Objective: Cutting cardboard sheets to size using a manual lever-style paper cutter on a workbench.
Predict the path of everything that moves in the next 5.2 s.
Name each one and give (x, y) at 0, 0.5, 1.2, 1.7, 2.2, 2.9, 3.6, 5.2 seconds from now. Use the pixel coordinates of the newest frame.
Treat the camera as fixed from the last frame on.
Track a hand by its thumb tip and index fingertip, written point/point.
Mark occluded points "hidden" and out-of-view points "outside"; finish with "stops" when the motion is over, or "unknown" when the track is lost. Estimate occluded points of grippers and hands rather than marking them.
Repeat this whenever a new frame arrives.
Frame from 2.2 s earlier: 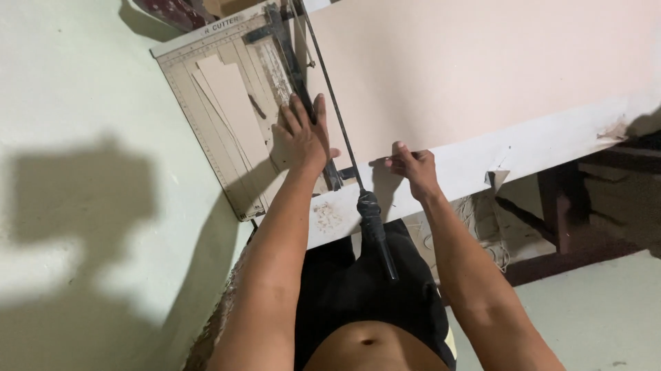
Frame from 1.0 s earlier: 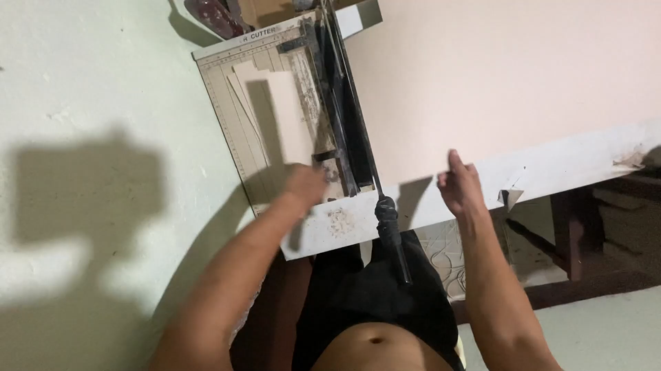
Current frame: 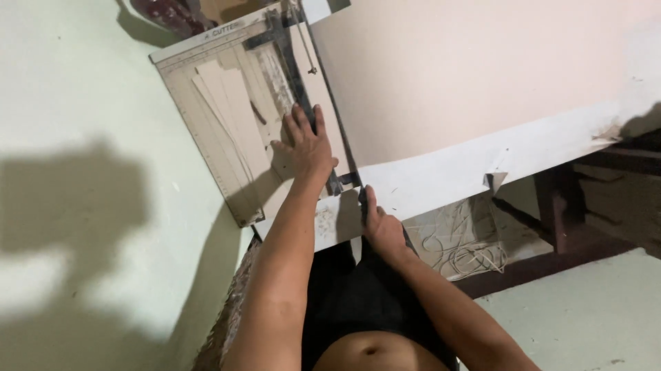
paper cutter blade lever with black handle: (349, 155) (353, 171) (353, 171) (348, 153) (354, 169) stops
beige cardboard sheet: (467, 72) (467, 72) (451, 76) (462, 75) (462, 75) (440, 76) (445, 71) hidden
narrow cardboard strip: (318, 93) (314, 124) (250, 126) (250, 126) (250, 126) hidden hidden hidden
narrow cardboard strip: hidden hidden hidden (317, 99) (307, 129) (256, 115) (256, 115) hidden
narrow cardboard strip: hidden hidden hidden hidden hidden hidden (316, 96) (258, 117)
left hand: (333, 163)/(315, 109) (355, 174)/(349, 187) (334, 166)/(316, 110) (334, 166)/(315, 110) (336, 192)/(333, 199) (336, 164)/(316, 109) (341, 137)/(328, 116) (296, 188)/(287, 174)
right hand: (366, 224)/(369, 189) (422, 149)/(443, 149) (404, 153)/(406, 162) (366, 227)/(373, 191) (427, 145)/(439, 151) (395, 167)/(393, 173) (377, 228)/(388, 186) unknown

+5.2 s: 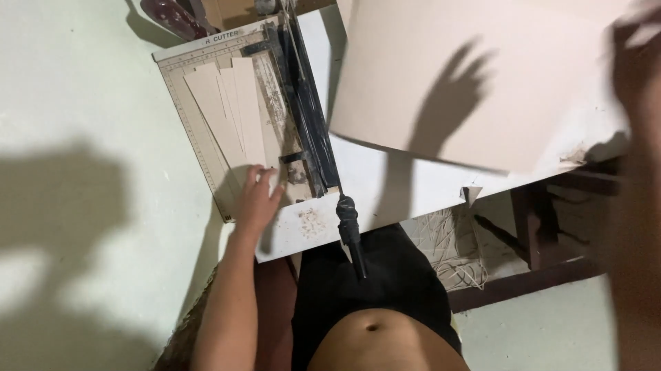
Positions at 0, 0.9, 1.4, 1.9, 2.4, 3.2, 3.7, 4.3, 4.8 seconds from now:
beige cardboard sheet: hidden (439, 102) (446, 93) (418, 90) (420, 87) (413, 90) stops
narrow cardboard strip: hidden hidden hidden hidden (305, 99) (251, 112) (251, 112) (251, 112) hidden
narrow cardboard strip: hidden hidden hidden hidden hidden hidden (309, 100) (303, 133) (255, 116)
left hand: (282, 187)/(276, 174) (305, 182)/(298, 169) (324, 169)/(310, 118) (323, 170)/(308, 117) (329, 147)/(326, 136) (321, 162)/(307, 115) (320, 169)/(308, 116) (312, 191)/(314, 192) (325, 163)/(311, 115)

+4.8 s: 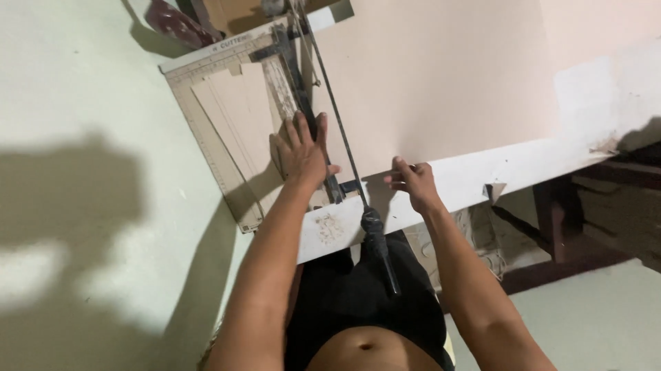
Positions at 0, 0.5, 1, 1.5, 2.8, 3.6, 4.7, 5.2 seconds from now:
paper cutter blade lever with black handle: (357, 180) (350, 158) (360, 179) stops
beige cardboard sheet: (434, 88) (429, 86) (429, 86) (421, 96) (415, 94) (407, 90) (406, 101) (392, 90)
narrow cardboard strip: hidden (321, 103) (326, 123) (267, 123) (267, 123) hidden hidden hidden
narrow cardboard strip: hidden hidden hidden hidden (327, 116) (266, 122) hidden hidden
left hand: (341, 169)/(323, 120) (338, 172)/(322, 117) (349, 184)/(350, 182) (336, 168)/(321, 128) (346, 176)/(344, 159) (339, 169)/(322, 116) (291, 189)/(299, 183) (338, 170)/(319, 114)
right hand: (393, 158)/(390, 173) (368, 234)/(371, 199) (416, 177)/(414, 177) (399, 164)/(395, 176) (391, 225)/(399, 199) (394, 163)/(394, 180) (418, 165)/(421, 169) (391, 166)/(391, 180)

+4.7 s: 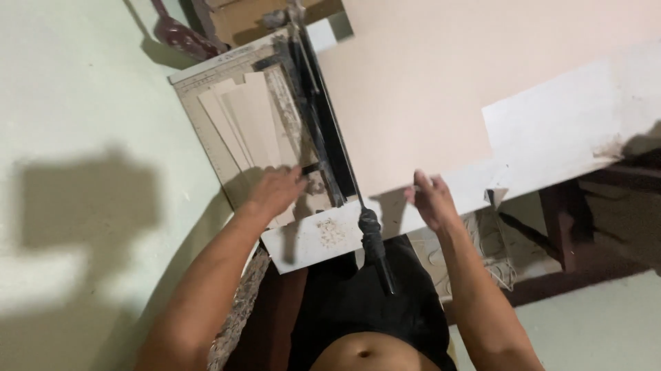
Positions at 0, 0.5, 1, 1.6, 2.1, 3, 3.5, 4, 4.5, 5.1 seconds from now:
paper cutter blade lever with black handle: (354, 182) (354, 182) (351, 165) (360, 185) (360, 185) (358, 184) (359, 186) (359, 186) (353, 169) (363, 182)
beige cardboard sheet: (405, 108) (389, 98) (399, 95) (399, 95) (376, 111) (383, 93) (392, 116) (365, 107) (373, 99) (376, 102)
narrow cardboard strip: hidden hidden (319, 107) (276, 137) (265, 127) (265, 127) hidden hidden hidden hidden
narrow cardboard strip: hidden hidden hidden hidden hidden (328, 117) (255, 139) hidden hidden hidden
narrow cardboard strip: hidden hidden hidden hidden hidden hidden hidden hidden (324, 113) (270, 145)
left hand: (291, 193)/(300, 188) (337, 175)/(318, 121) (336, 175)/(319, 121) (311, 187)/(311, 180) (321, 160)/(317, 131) (341, 167)/(329, 123) (318, 180)/(309, 181) (337, 166)/(319, 117) (337, 168)/(320, 117) (305, 195)/(301, 199)
right hand: (416, 170)/(420, 175) (389, 172)/(389, 185) (365, 237)/(375, 202) (414, 173)/(414, 170) (406, 172)/(406, 184) (360, 241)/(376, 207) (447, 160)/(464, 142) (413, 159)/(433, 140) (366, 231)/(373, 201) (426, 160)/(430, 134)

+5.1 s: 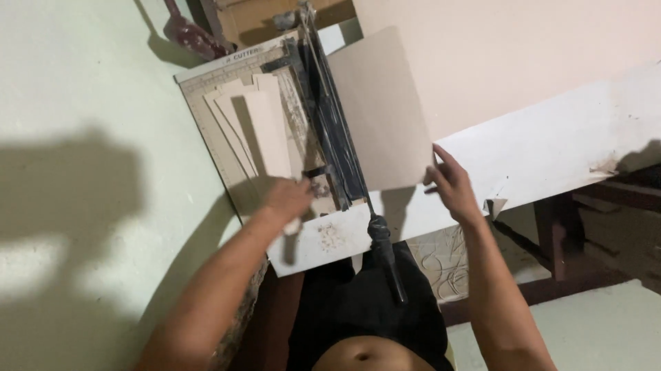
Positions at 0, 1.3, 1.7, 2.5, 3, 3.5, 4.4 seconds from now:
paper cutter blade lever with black handle: (366, 190) (359, 168) (368, 193) (368, 193) (360, 175) (367, 189) (367, 189)
beige cardboard sheet: (382, 111) (369, 107) (369, 107) (359, 113) (363, 118) (359, 116) (358, 127)
narrow cardboard strip: (273, 149) (264, 136) hidden hidden hidden hidden hidden
narrow cardboard strip: hidden (330, 110) (328, 122) (267, 140) hidden hidden hidden
narrow cardboard strip: hidden hidden hidden hidden (329, 116) (320, 149) (277, 130)
left hand: (307, 202)/(303, 205) (342, 177)/(328, 127) (353, 175)/(350, 162) (344, 177)/(327, 127) (343, 176)/(329, 125) (335, 206)/(338, 207) (316, 190)/(323, 173)
right hand: (430, 171)/(435, 146) (367, 234)/(375, 207) (388, 205)/(404, 186) (396, 175)/(396, 153) (372, 243)/(379, 209) (376, 178)/(395, 167) (391, 180)/(387, 161)

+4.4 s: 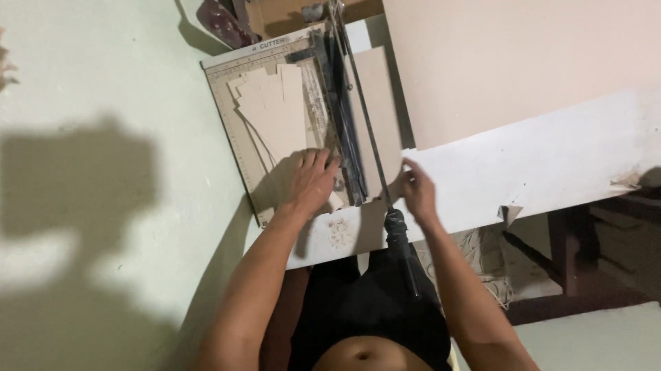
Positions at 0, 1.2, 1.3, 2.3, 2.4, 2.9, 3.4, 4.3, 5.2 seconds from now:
paper cutter blade lever with black handle: (383, 183) (371, 172) (372, 167) (377, 190) stops
beige cardboard sheet: (376, 122) (368, 113) (375, 115) (366, 108) (363, 109) (353, 115) (355, 114) (323, 145) hidden
narrow cardboard strip: hidden hidden (353, 108) (296, 130) (296, 121) (296, 121) (296, 121) hidden hidden
left hand: (330, 181)/(338, 165) (356, 171)/(347, 123) (357, 172)/(347, 123) (301, 194)/(310, 183) (304, 193)/(311, 180) (338, 170)/(343, 145) (352, 171)/(342, 123) (350, 205)/(350, 203) (304, 143)/(245, 128)
right hand: (405, 177)/(402, 158) (371, 237)/(382, 216) (373, 229)/(382, 212) (375, 164)/(397, 150) (379, 160)/(395, 150) (377, 156)/(367, 143) (383, 211)/(407, 177) (388, 257)/(395, 216) (473, 169)/(496, 159)

